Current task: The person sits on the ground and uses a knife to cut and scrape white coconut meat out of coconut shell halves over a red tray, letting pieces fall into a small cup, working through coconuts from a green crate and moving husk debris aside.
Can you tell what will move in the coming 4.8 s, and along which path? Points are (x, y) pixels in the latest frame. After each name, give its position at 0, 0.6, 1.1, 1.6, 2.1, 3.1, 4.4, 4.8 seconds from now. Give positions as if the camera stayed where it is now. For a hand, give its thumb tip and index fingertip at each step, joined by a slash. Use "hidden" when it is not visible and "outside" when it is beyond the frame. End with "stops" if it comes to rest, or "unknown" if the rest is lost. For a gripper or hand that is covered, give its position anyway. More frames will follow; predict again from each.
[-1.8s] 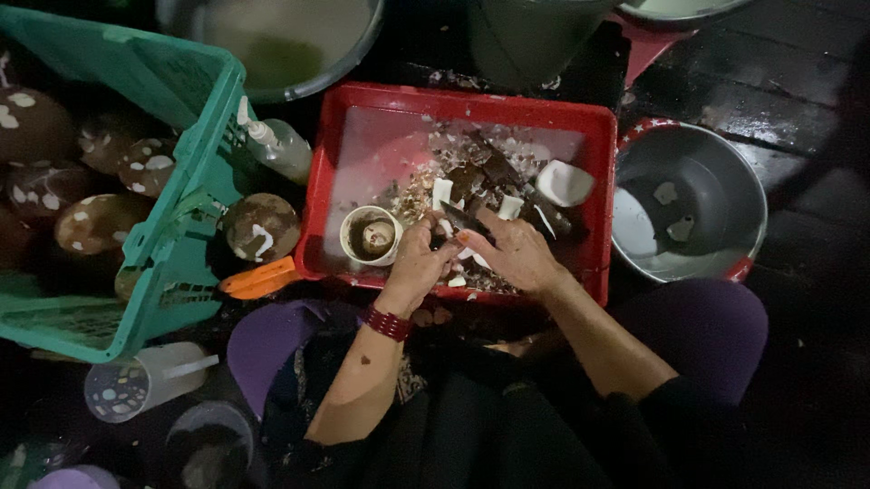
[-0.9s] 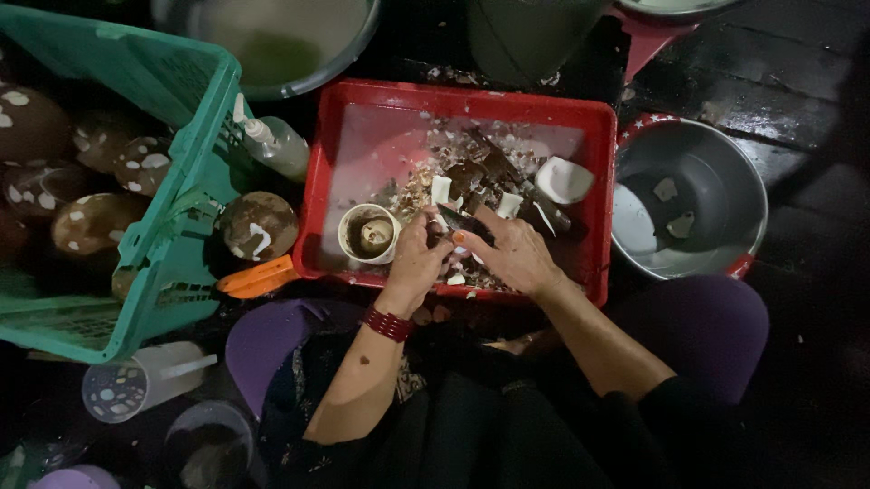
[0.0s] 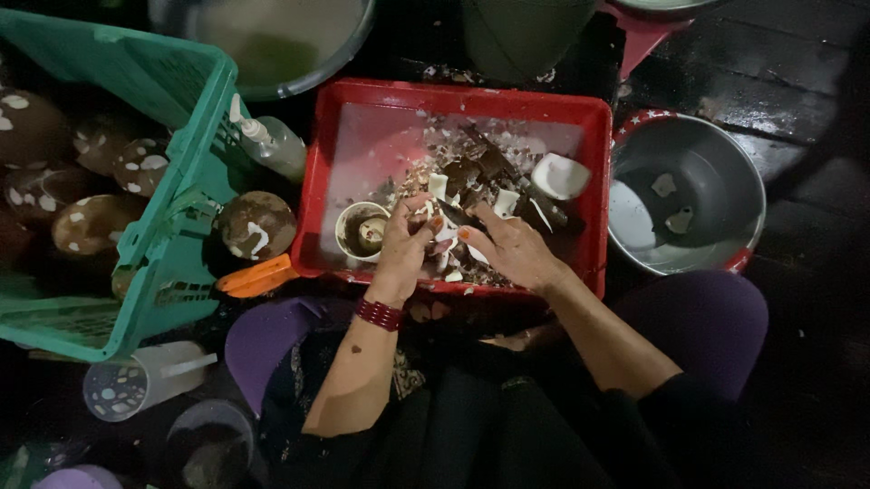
knife with dark blade: (459, 216) (463, 214) (460, 220) (459, 215) (481, 208) (569, 180) (467, 225) (464, 226)
curved white coconut meat piece: (442, 230) (444, 228) (444, 237) (453, 243) (466, 233) (659, 180) stops
brown-skinned coconut meat piece: hidden hidden hidden hidden hidden (457, 215) (449, 233) (447, 234)
left hand: (438, 223)/(431, 199) (445, 225)/(440, 202) (442, 229)/(445, 198) (453, 237)/(457, 227) (468, 241)/(463, 234) (462, 235)/(467, 229) (453, 225)/(463, 195) (446, 230)/(454, 200)
right hand: (465, 233)/(476, 215) (462, 227)/(482, 223) (458, 235)/(466, 191) (459, 234)/(478, 222) (474, 218)/(474, 214) (558, 203)/(574, 164) (462, 241)/(474, 168) (460, 247)/(479, 173)

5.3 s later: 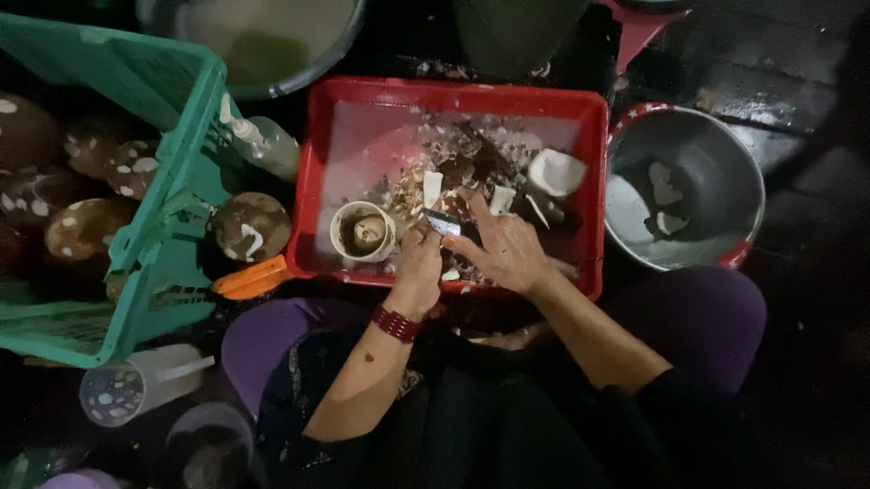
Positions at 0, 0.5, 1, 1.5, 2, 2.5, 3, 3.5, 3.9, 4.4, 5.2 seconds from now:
knife with dark blade: (449, 225) (454, 223) (455, 220) (450, 217) (476, 186) (456, 221) (461, 205) (455, 216) (459, 207) (454, 215) (464, 203)
brown-skinned coconut meat piece: (436, 234) (436, 232) (440, 234) (437, 232) (455, 219) (441, 233) (454, 238) (443, 234) (453, 238) (440, 234) (452, 231)
left hand: (439, 227)/(449, 215) (446, 221)/(450, 192) (450, 216)/(452, 190) (450, 226)/(450, 197) (441, 208)/(437, 186) (447, 229)/(450, 197) (463, 240)/(473, 216) (454, 237)/(460, 232) (466, 240)/(468, 223) (452, 240)/(457, 223) (468, 239)/(467, 235)
right hand: (450, 241)/(470, 187) (454, 236)/(470, 168) (456, 237)/(472, 173) (450, 231)/(470, 179) (474, 193)/(475, 164) (455, 239)/(468, 167) (455, 216)/(468, 186) (455, 227)/(473, 196) (457, 219)/(473, 205) (456, 226)/(476, 198) (461, 220)/(483, 195)

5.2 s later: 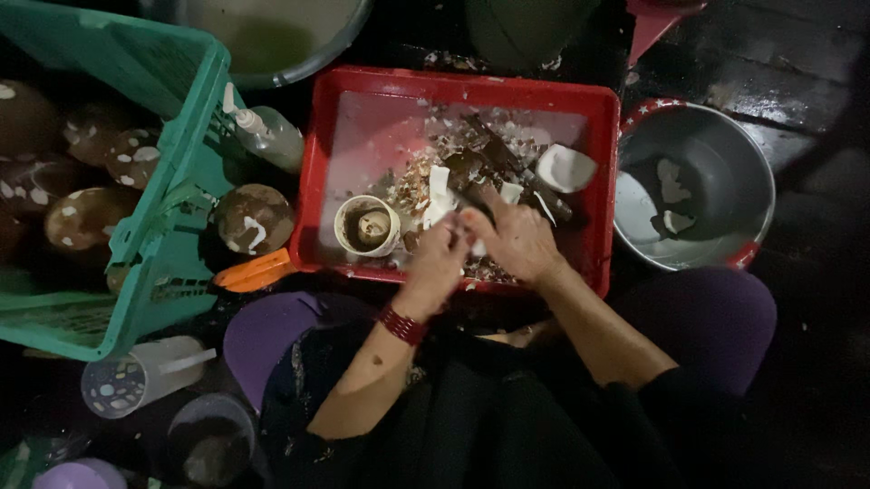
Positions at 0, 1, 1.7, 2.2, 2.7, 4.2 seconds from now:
knife with dark blade: (469, 200) (457, 214) (455, 225) (458, 222) (465, 214) (480, 204)
brown-skinned coconut meat piece: (457, 227) (441, 230) (440, 219) (440, 230) (445, 220) (454, 223)
left hand: (473, 236)/(471, 232) (453, 232)/(455, 220) (440, 222)/(447, 200) (450, 233)/(450, 215) (447, 216)/(448, 201) (456, 222)/(453, 207)
right hand: (466, 217)/(488, 191) (456, 234)/(479, 217) (453, 239)/(474, 202) (455, 234)/(482, 220) (473, 223)/(477, 200) (473, 211)/(489, 201)

